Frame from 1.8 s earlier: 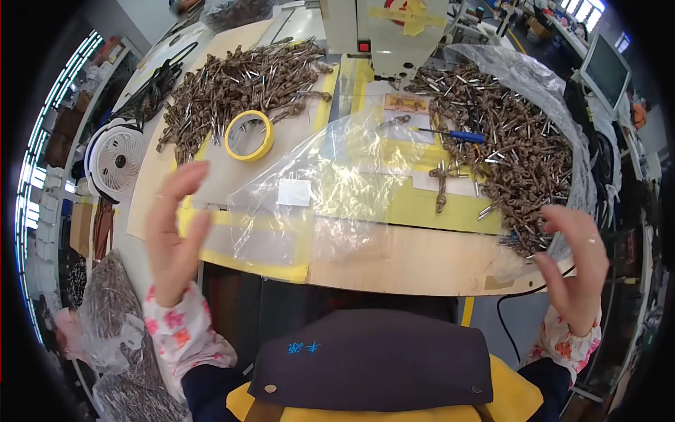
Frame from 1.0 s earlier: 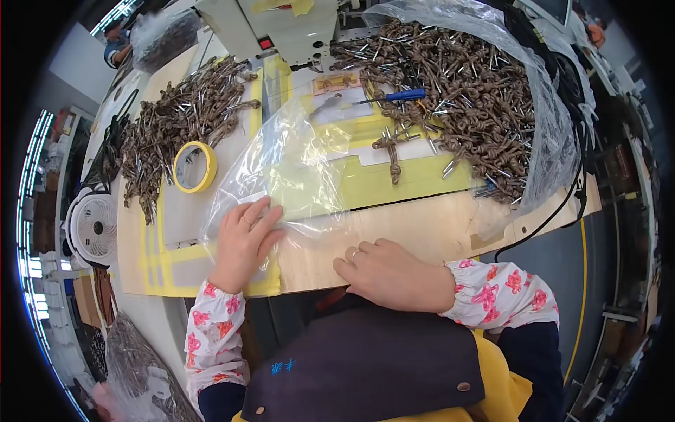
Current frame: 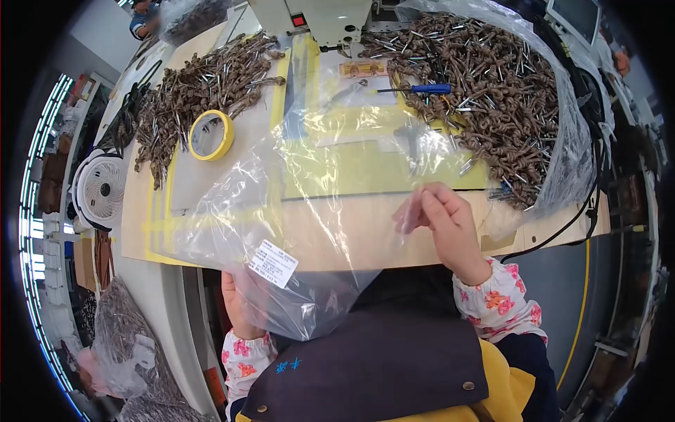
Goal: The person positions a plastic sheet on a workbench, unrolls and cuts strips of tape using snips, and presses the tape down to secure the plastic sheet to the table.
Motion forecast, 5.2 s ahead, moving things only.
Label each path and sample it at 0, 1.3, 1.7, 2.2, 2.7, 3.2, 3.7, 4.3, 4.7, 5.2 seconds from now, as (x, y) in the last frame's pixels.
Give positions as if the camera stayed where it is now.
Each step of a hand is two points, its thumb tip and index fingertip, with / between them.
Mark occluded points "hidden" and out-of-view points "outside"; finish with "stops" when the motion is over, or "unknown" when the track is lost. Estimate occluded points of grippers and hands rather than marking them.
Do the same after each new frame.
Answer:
clear plastic sheet with white label: (316, 211) (374, 231) (396, 228) (436, 243) (460, 215) (443, 203) (441, 200) (446, 204) (436, 212) (439, 208)
left hand: (243, 264)/(247, 262) (230, 254)/(239, 246) (318, 188)/(335, 151) (487, 223)/(493, 213) (515, 147)/(518, 142) (386, 210)/(409, 182) (406, 187)/(433, 158) (405, 224)/(431, 194) unknown
right hand: (424, 196)/(408, 203) (464, 238)/(464, 215) (462, 248)/(459, 229) (464, 245)/(463, 229) (506, 209)/(506, 192) (509, 181)/(519, 168) (505, 148)/(522, 132) (510, 152)/(521, 145) (486, 192)/(490, 172) (452, 131)/(452, 100)

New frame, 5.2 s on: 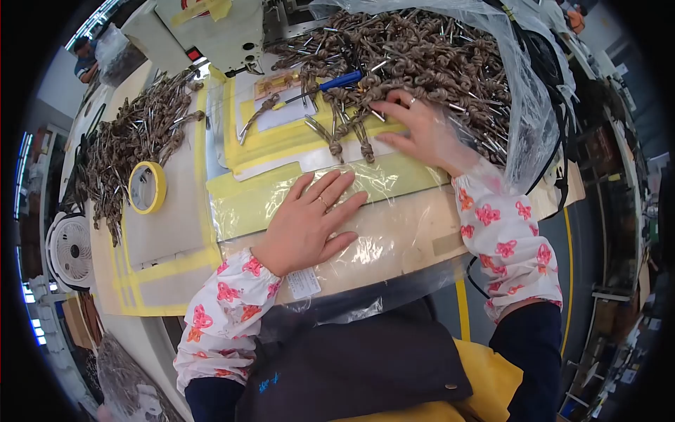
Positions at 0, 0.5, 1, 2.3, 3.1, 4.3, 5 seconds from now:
clear plastic sheet with white label: (374, 227) (362, 249) (360, 230) (334, 238) (315, 235) (307, 250) (307, 250)
yellow tape roll: (148, 187) (148, 187) (148, 187) (148, 187) (148, 187) (148, 187) (276, 184)
left hand: (350, 236)/(362, 196) (352, 246)/(360, 203) (342, 255)/(350, 205) (276, 272)/(257, 218) (297, 274)/(285, 219) (242, 234)/(213, 189) (268, 231)/(273, 216)
right hand: (384, 139)/(379, 108) (376, 228)/(362, 196) (431, 200)/(437, 163) (404, 229)/(403, 178) (382, 233)/(373, 185) (382, 236)/(379, 186) (380, 237)/(378, 189)

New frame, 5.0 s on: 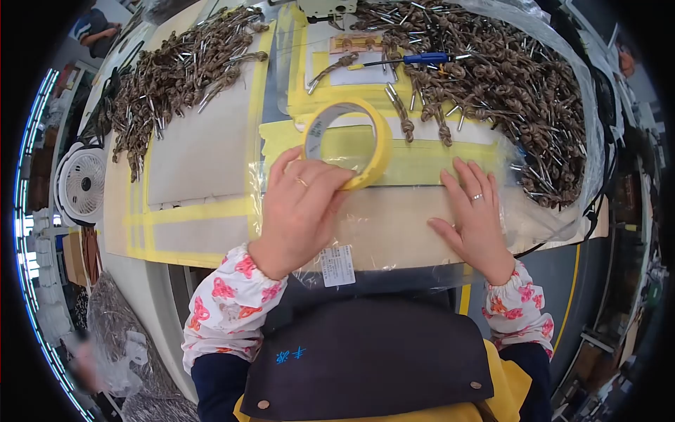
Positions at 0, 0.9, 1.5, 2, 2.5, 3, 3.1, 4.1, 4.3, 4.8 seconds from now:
yellow tape roll: (346, 145) (437, 137) (387, 141) (400, 160) (352, 142) (373, 140) (373, 140) (399, 143) stops
left hand: (334, 191)/(348, 176) (339, 172)/(341, 132) (365, 188)/(360, 155) (367, 186)/(377, 159) (369, 189)/(363, 177) (379, 195)/(371, 183) (380, 196)/(373, 184) (358, 168)/(359, 154) stops
right hand: (434, 222)/(446, 174) (474, 148)/(450, 135) (424, 154)/(395, 158) (394, 174)/(370, 164) (410, 162)/(407, 123) (371, 171)/(363, 157) (370, 167)/(364, 155) (377, 173)/(383, 155) stops

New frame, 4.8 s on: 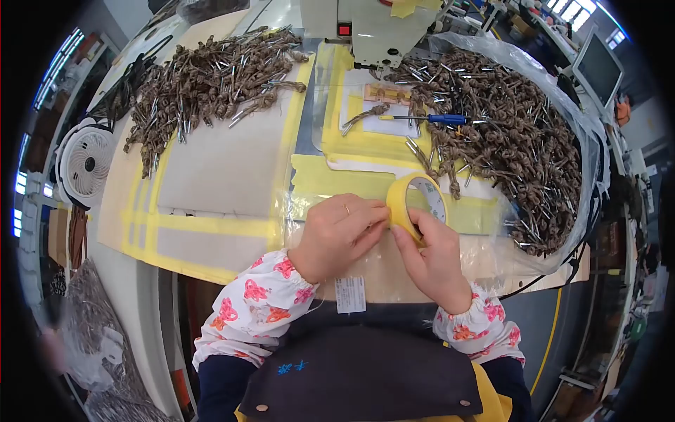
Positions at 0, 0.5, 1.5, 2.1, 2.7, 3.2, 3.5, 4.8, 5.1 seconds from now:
yellow tape roll: (417, 208) (411, 210) (422, 216) (422, 216) (424, 228) (418, 289) (417, 304) (397, 257) (399, 272)
large clear bag of brown knotted cords: (517, 129) (517, 129) (517, 129) (517, 129) (517, 129) (517, 129) (517, 129) (545, 148) (526, 139)
left hand: (381, 223)/(384, 212) (370, 222)/(375, 213) (383, 227)/(385, 213) (381, 224)/(388, 214) (378, 223)/(389, 202) (387, 280)/(415, 260) (391, 298)/(415, 282) (375, 214)/(369, 216) (383, 222)/(380, 226)
right hand: (397, 230)/(403, 215) (390, 236)/(390, 217) (399, 240)/(406, 223) (399, 237)/(405, 221) (416, 246)/(418, 226) (425, 264)/(407, 271) (417, 261)/(398, 262) (543, 186)/(556, 174) (546, 159)/(559, 162)

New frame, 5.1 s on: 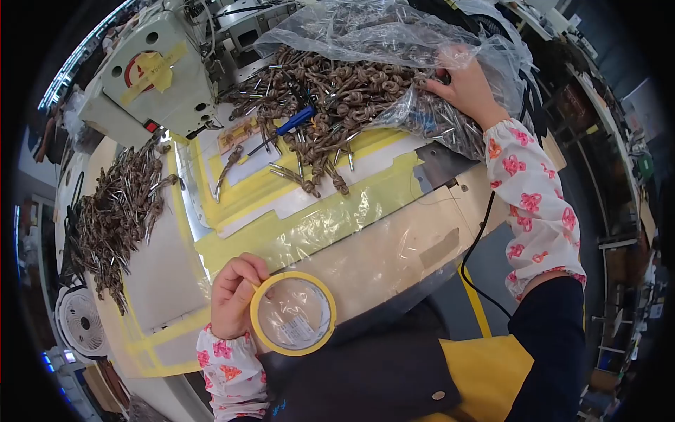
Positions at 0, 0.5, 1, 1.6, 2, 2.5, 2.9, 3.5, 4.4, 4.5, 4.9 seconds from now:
clear plastic sheet with white label: (353, 248) (353, 248) (345, 276) (354, 271) (351, 264) stops
yellow tape roll: (293, 313) (311, 312) (315, 324) (314, 325) (310, 330) (310, 330) (309, 327) (313, 336) (309, 330) (309, 329) (309, 323)
large clear bag of brown knotted cords: (390, 76) (411, 94) stops
left hand: (248, 282)/(255, 282) (280, 283)/(284, 283) (281, 298)/(286, 299) (282, 297)/(287, 297) (282, 299)/(287, 299) (279, 300)/(283, 301) (277, 299)/(280, 301) (285, 306)/(288, 308) (278, 299)/(279, 299) (277, 299)/(278, 298) (273, 291)/(276, 294)
right hand: (425, 81)/(444, 74) (387, 275)/(380, 247) (379, 282)/(372, 261) (419, 215)/(419, 188) (426, 170)/(428, 143) (428, 172)/(431, 158) (370, 307)/(365, 300) (430, 181)/(424, 173) (538, 233)/(537, 233) (511, 261)/(510, 264) (505, 197)/(505, 196)

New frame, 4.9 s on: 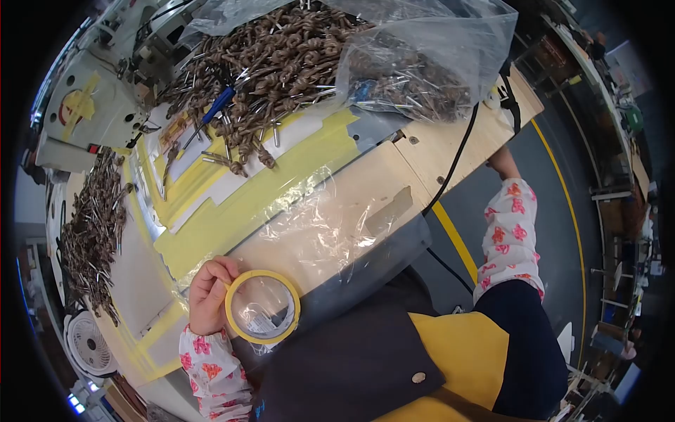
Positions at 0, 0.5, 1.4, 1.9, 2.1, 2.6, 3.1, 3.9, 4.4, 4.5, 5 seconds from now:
clear plastic sheet with white label: (311, 237) (311, 237) (308, 239) (305, 240) (298, 241) (299, 250) (251, 291) stops
yellow tape roll: (263, 307) (282, 277) (260, 311) (270, 310) (261, 317) (278, 312) (272, 306) (297, 276) (282, 267) (283, 261) (345, 219)
left hand: (221, 280)/(227, 282) (243, 246)/(249, 248) (228, 294)/(232, 293) (230, 295)/(235, 294) (220, 302)/(225, 301) (239, 294)/(245, 292) (230, 287)/(238, 284) (245, 298)/(247, 293) (212, 287)/(216, 282) (201, 285)/(207, 279) (209, 296)/(214, 291)
right hand: (480, 148)/(481, 147) (388, 201)/(377, 163) unknown

